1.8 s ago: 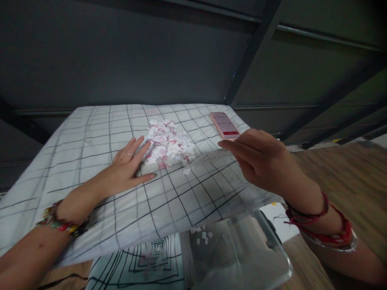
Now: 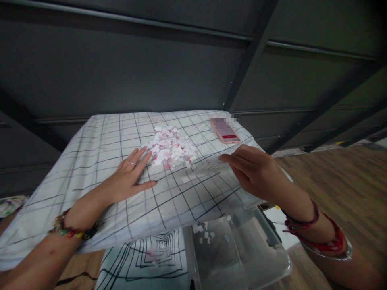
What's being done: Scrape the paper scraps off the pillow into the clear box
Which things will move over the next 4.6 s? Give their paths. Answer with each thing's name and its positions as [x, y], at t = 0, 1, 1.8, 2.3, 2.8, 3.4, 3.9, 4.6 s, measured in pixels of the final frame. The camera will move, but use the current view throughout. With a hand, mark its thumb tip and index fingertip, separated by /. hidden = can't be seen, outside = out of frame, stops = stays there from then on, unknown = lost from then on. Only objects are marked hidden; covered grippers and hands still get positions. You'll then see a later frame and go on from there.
white slotted plastic scraper: [209, 168] [206, 176] [232, 203] [217, 163] [194, 164] [202, 180] [217, 200] [234, 188]
left hand: [152, 183]/[151, 153] [150, 190]/[150, 157] [172, 208]/[177, 171] [167, 189]/[163, 157] [166, 187]/[159, 160] [168, 193]/[164, 158] [172, 209]/[174, 165] [179, 207]/[182, 165]
right hand: [234, 164]/[219, 161] [227, 172]/[212, 170] [266, 206]/[245, 201] [242, 160]/[224, 154] [212, 157]/[199, 157] [223, 170]/[209, 168] [243, 194]/[227, 190] [262, 181]/[244, 180]

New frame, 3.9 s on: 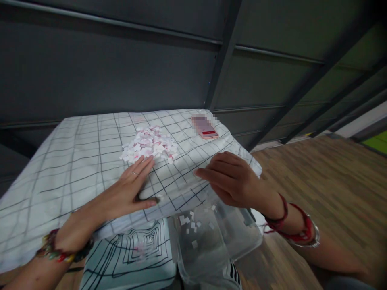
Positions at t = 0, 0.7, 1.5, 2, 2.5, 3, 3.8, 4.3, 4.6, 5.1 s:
white slotted plastic scraper: [186, 186] [202, 174] [192, 162] [197, 161] [194, 165] [189, 169] [189, 165] [190, 170] [187, 171] [198, 176]
left hand: [154, 203]/[154, 162] [161, 201]/[162, 161] [162, 196]/[161, 168] [159, 185]/[155, 160] [142, 191]/[130, 171] stops
right hand: [208, 178]/[195, 176] [224, 166]/[209, 167] [209, 153]/[200, 154] [216, 155]/[206, 154] [213, 160]/[199, 157] [206, 162]/[194, 162] [204, 156]/[196, 156] [211, 162]/[201, 162] [206, 162]/[197, 164] [217, 166]/[207, 168]

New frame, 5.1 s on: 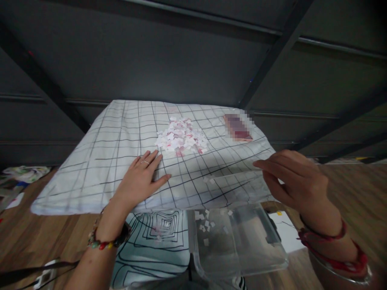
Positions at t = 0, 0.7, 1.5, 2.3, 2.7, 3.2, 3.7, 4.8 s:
white slotted plastic scraper: [236, 175] [230, 171] [235, 185] [244, 189] [235, 180] [237, 186] [232, 183] [228, 185]
right hand: [261, 169]/[250, 168] [254, 172]/[245, 170] [260, 182]/[251, 180] [274, 190]/[261, 188] [264, 179]/[248, 179] [268, 186]/[254, 186] [263, 184]/[250, 182] [258, 186]/[250, 182]

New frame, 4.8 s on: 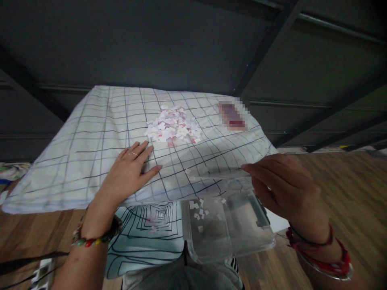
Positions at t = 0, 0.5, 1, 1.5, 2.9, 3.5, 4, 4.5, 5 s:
white slotted plastic scraper: [221, 175] [211, 183] [210, 181] [228, 184] [220, 181] [208, 178] [213, 184] [209, 177] [204, 180]
right hand: [251, 175]/[242, 171] [238, 180]/[228, 181] [234, 180]/[227, 183] [258, 184]/[246, 185] [249, 173]/[238, 169] [229, 181]/[220, 177] [239, 190]/[229, 181] [233, 178]/[222, 170] [231, 182]/[218, 176]

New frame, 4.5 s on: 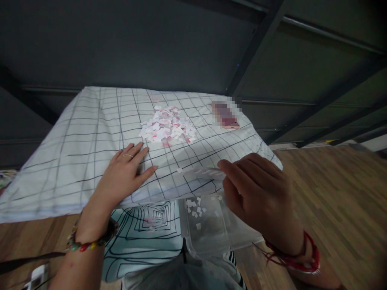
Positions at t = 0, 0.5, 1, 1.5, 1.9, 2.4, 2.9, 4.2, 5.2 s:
white slotted plastic scraper: [203, 174] [198, 177] [201, 166] [209, 164] [225, 178] [227, 179] [206, 171] [211, 136] [219, 137]
right hand: [226, 174]/[216, 167] [224, 178]/[212, 173] [224, 165]/[213, 160] [237, 158]/[224, 157] [255, 170]/[242, 168] [257, 172]/[244, 168] [228, 171]/[216, 163] [231, 132]/[222, 133] [239, 133]/[231, 135]

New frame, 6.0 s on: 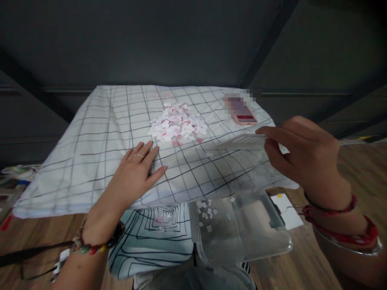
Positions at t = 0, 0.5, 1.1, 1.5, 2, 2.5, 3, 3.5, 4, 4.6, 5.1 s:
white slotted plastic scraper: [239, 143] [244, 154] [240, 177] [242, 148] [222, 133] [220, 140] [225, 137] [223, 134] [226, 132] [221, 129] [224, 133]
right hand: [266, 140]/[254, 136] [271, 151]/[260, 149] [270, 165]/[259, 165] [271, 146]/[258, 143] [247, 133]/[234, 132] [246, 136]/[234, 136] [251, 133]/[238, 131] [246, 129]/[235, 128] [250, 126]/[238, 125] [246, 124]/[231, 122] [246, 125]/[232, 126]

